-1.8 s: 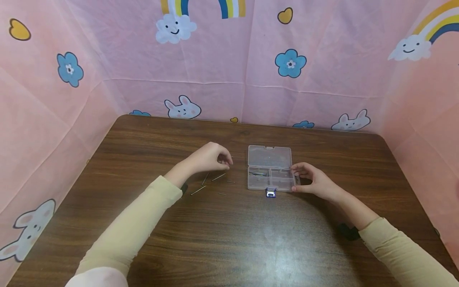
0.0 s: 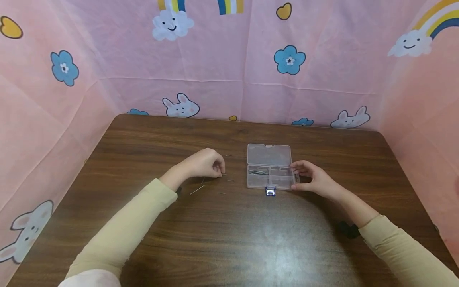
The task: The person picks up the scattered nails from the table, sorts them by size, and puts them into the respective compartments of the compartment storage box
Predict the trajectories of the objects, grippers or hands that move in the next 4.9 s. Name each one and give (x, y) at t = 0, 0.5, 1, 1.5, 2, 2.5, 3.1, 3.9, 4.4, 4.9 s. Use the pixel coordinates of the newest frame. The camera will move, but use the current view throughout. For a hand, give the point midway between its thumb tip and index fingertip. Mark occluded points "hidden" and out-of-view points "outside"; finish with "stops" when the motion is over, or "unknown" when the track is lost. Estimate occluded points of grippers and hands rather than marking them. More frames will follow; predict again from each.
long silver nail: (222, 175) (233, 167) (249, 163) (261, 167) (261, 170) hidden hidden hidden hidden hidden
left hand: (214, 174) (224, 166) (241, 162) (253, 166) (254, 169) (253, 171) (237, 164) (215, 162) (204, 166) (202, 173)

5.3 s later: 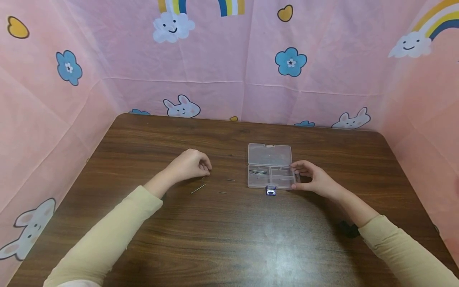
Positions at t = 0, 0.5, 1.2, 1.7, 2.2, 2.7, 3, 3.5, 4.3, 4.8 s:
long silver nail: (209, 173) (209, 170) (229, 164) (250, 162) (264, 168) (264, 173) hidden hidden hidden hidden
left hand: (202, 172) (200, 170) (220, 163) (241, 161) (256, 167) (258, 171) (258, 171) (252, 168) (223, 167) (210, 174)

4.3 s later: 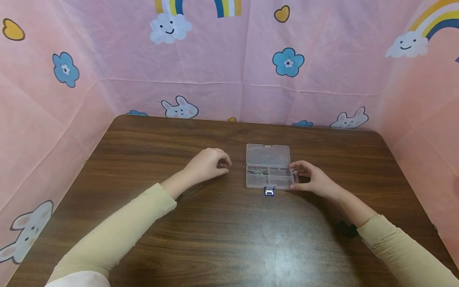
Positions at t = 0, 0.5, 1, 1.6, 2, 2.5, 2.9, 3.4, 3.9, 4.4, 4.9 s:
long silver nail: (196, 190) (196, 190) (196, 190) (199, 188) (200, 188) (213, 181) (225, 176) (244, 169) (258, 167) (260, 171) (260, 172)
left hand: (222, 168) (208, 175) (197, 183) (192, 189) (191, 187) (203, 180) (216, 175) (234, 169) (248, 167) (251, 169) (251, 170)

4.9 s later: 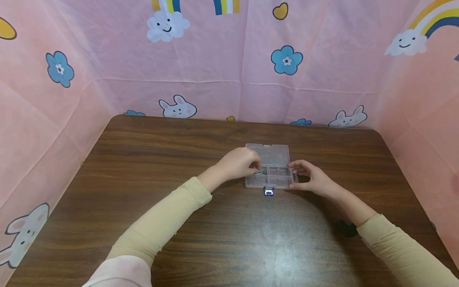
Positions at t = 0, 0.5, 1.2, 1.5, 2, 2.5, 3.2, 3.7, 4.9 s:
short thin nail: (227, 156) (227, 156) (227, 156) (227, 156) (227, 155) (228, 155) (232, 157) (241, 163) (256, 180)
left hand: (250, 169) (241, 156) (225, 150) (223, 151) (220, 154) (218, 154) (222, 156) (231, 162) (248, 179)

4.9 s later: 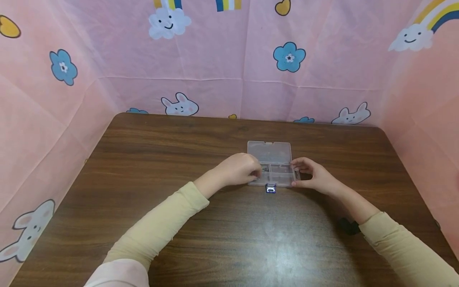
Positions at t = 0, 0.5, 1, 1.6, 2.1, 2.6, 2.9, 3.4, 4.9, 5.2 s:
short thin nail: (230, 179) (230, 179) (230, 179) (231, 178) (233, 176) (238, 171) (247, 168) (258, 173) hidden hidden
left hand: (250, 176) (247, 174) (234, 169) (225, 176) (223, 174) (228, 171) (237, 168) (249, 172) (227, 179) (222, 184)

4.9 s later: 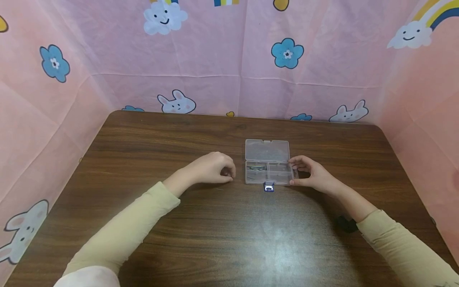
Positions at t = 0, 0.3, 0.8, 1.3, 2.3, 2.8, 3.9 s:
short thin nail: (219, 190) (219, 190) (220, 190) (221, 188) (253, 168) (258, 173) hidden
left hand: (225, 178) (220, 183) (213, 189) (210, 187) (242, 169) (249, 172) (241, 173)

